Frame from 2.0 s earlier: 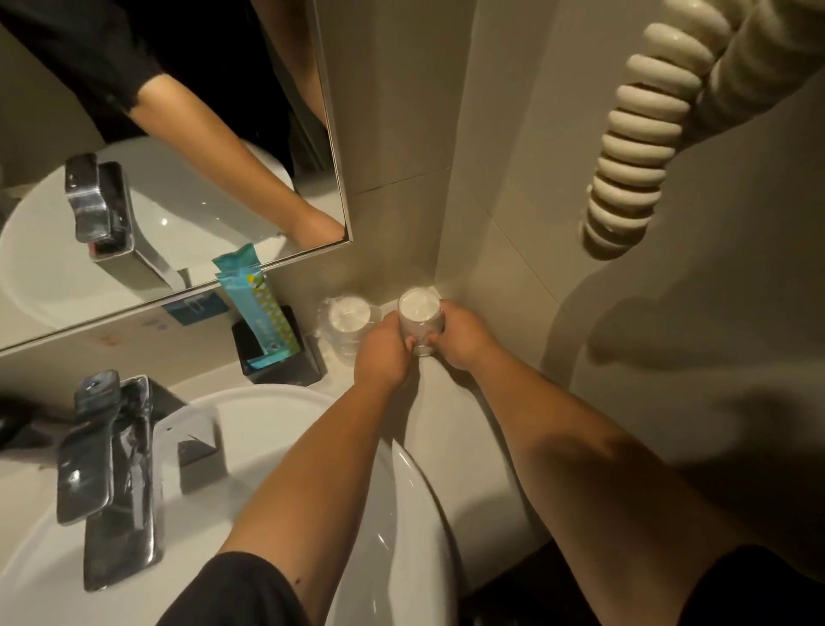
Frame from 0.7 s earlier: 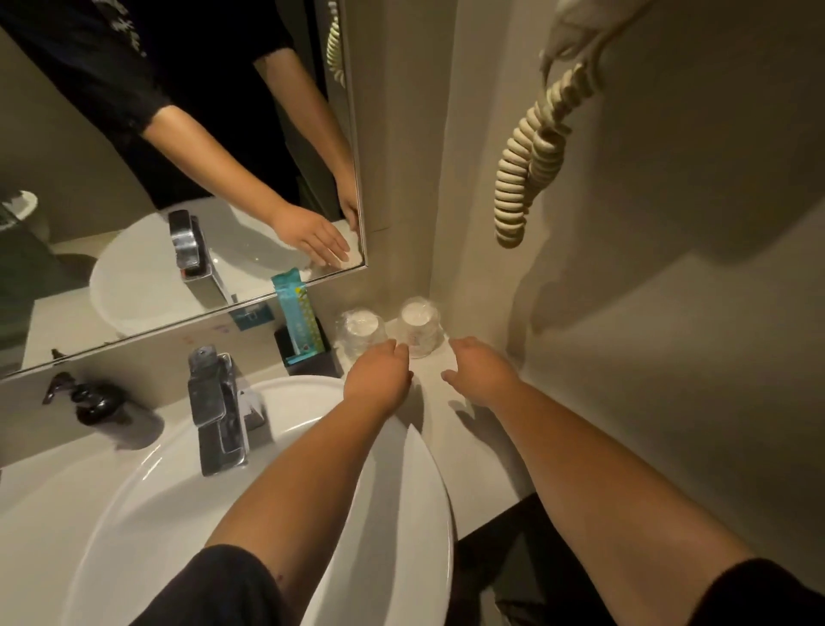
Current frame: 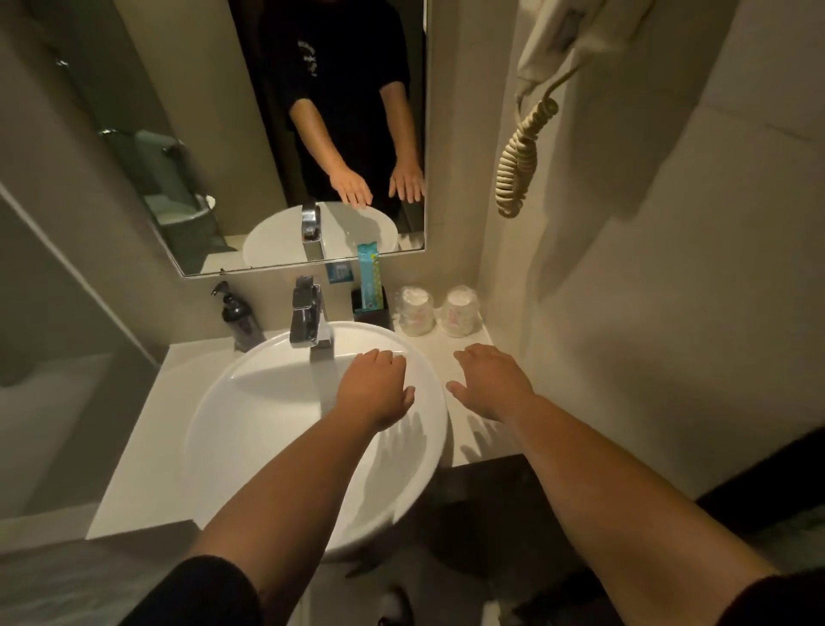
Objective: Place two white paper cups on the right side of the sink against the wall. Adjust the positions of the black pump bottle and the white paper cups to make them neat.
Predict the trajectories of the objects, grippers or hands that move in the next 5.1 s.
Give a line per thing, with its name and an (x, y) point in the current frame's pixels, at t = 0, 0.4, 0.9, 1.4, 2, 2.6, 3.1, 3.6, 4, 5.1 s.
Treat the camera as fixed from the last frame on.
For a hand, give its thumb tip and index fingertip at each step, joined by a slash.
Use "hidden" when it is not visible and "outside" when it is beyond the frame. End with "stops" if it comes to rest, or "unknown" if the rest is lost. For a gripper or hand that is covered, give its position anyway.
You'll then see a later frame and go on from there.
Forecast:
left hand: (414, 385)/(400, 364) (367, 412)/(348, 396) (230, 434)/(211, 423) (178, 372)/(169, 364) (215, 328)/(208, 317) (233, 326)/(230, 308) (243, 325)/(239, 309) (245, 323)/(241, 311) (246, 324)/(241, 310) (200, 399)/(194, 376)
right hand: (448, 381)/(458, 355) (413, 410)/(419, 377) (266, 437)/(276, 403) (216, 367)/(232, 353) (235, 329)/(251, 317) (241, 327)/(251, 312) (252, 324)/(262, 307) (257, 323)/(264, 306) (255, 323)/(261, 310) (233, 396)/(249, 372)

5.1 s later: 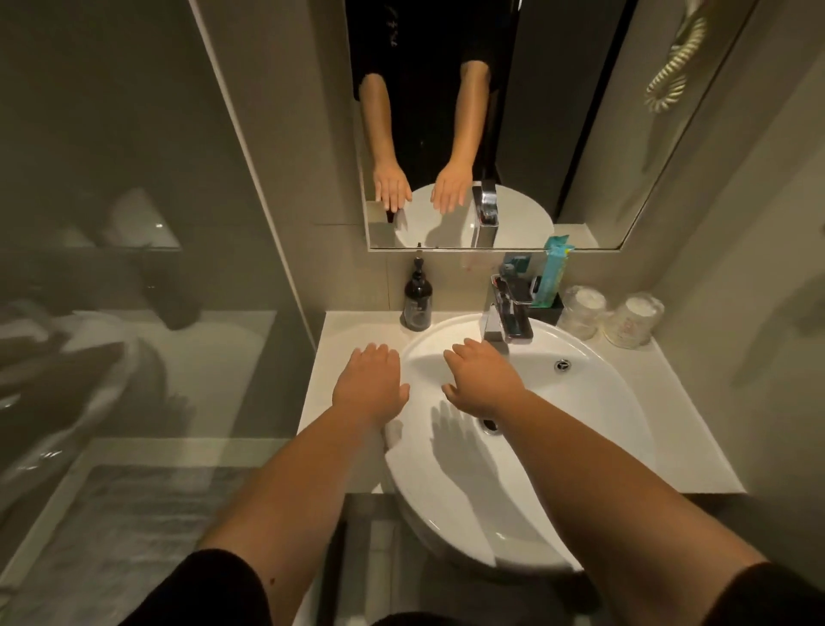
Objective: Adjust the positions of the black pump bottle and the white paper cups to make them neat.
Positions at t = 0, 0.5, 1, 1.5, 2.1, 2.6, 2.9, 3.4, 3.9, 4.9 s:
white paper cup in clear wrap: (583, 311) (583, 311) (583, 311) (583, 311) (583, 311) (578, 306) (580, 302) (597, 285) stops
left hand: (408, 380)/(395, 354) (520, 452)/(499, 429) (619, 449)/(594, 422) (593, 367)/(575, 358) (594, 352)/(577, 339) (585, 359)/(573, 341) stops
right hand: (442, 382)/(448, 359) (562, 460)/(563, 429) (658, 459)/(658, 414) (632, 378)/(640, 361) (603, 308)/(603, 292) (576, 309)/(577, 292) (571, 308)/(573, 292) (642, 296)/(652, 279) (647, 310)/(630, 300) (650, 308)/(626, 283)

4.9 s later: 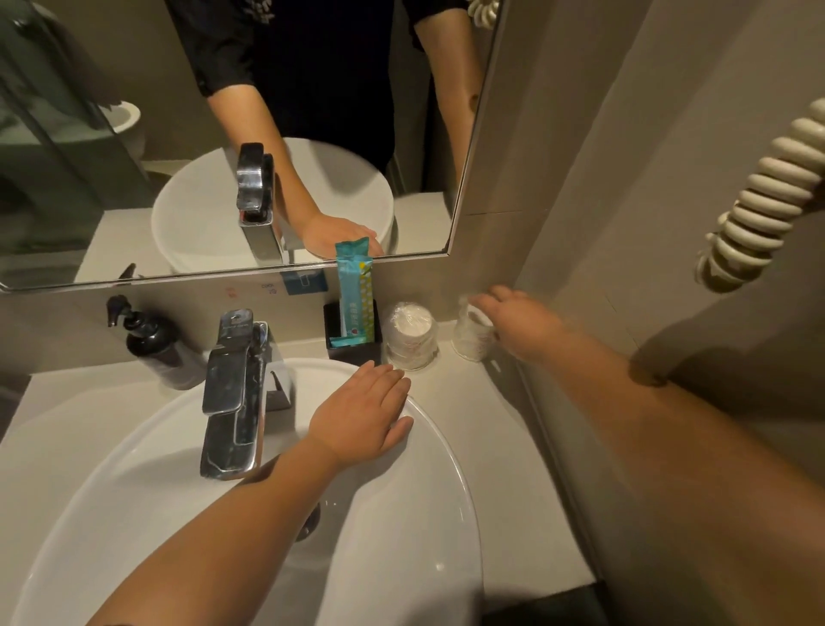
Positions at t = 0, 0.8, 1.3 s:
right hand: (498, 329)/(470, 293) (376, 344)/(371, 338) (380, 338)/(381, 340)

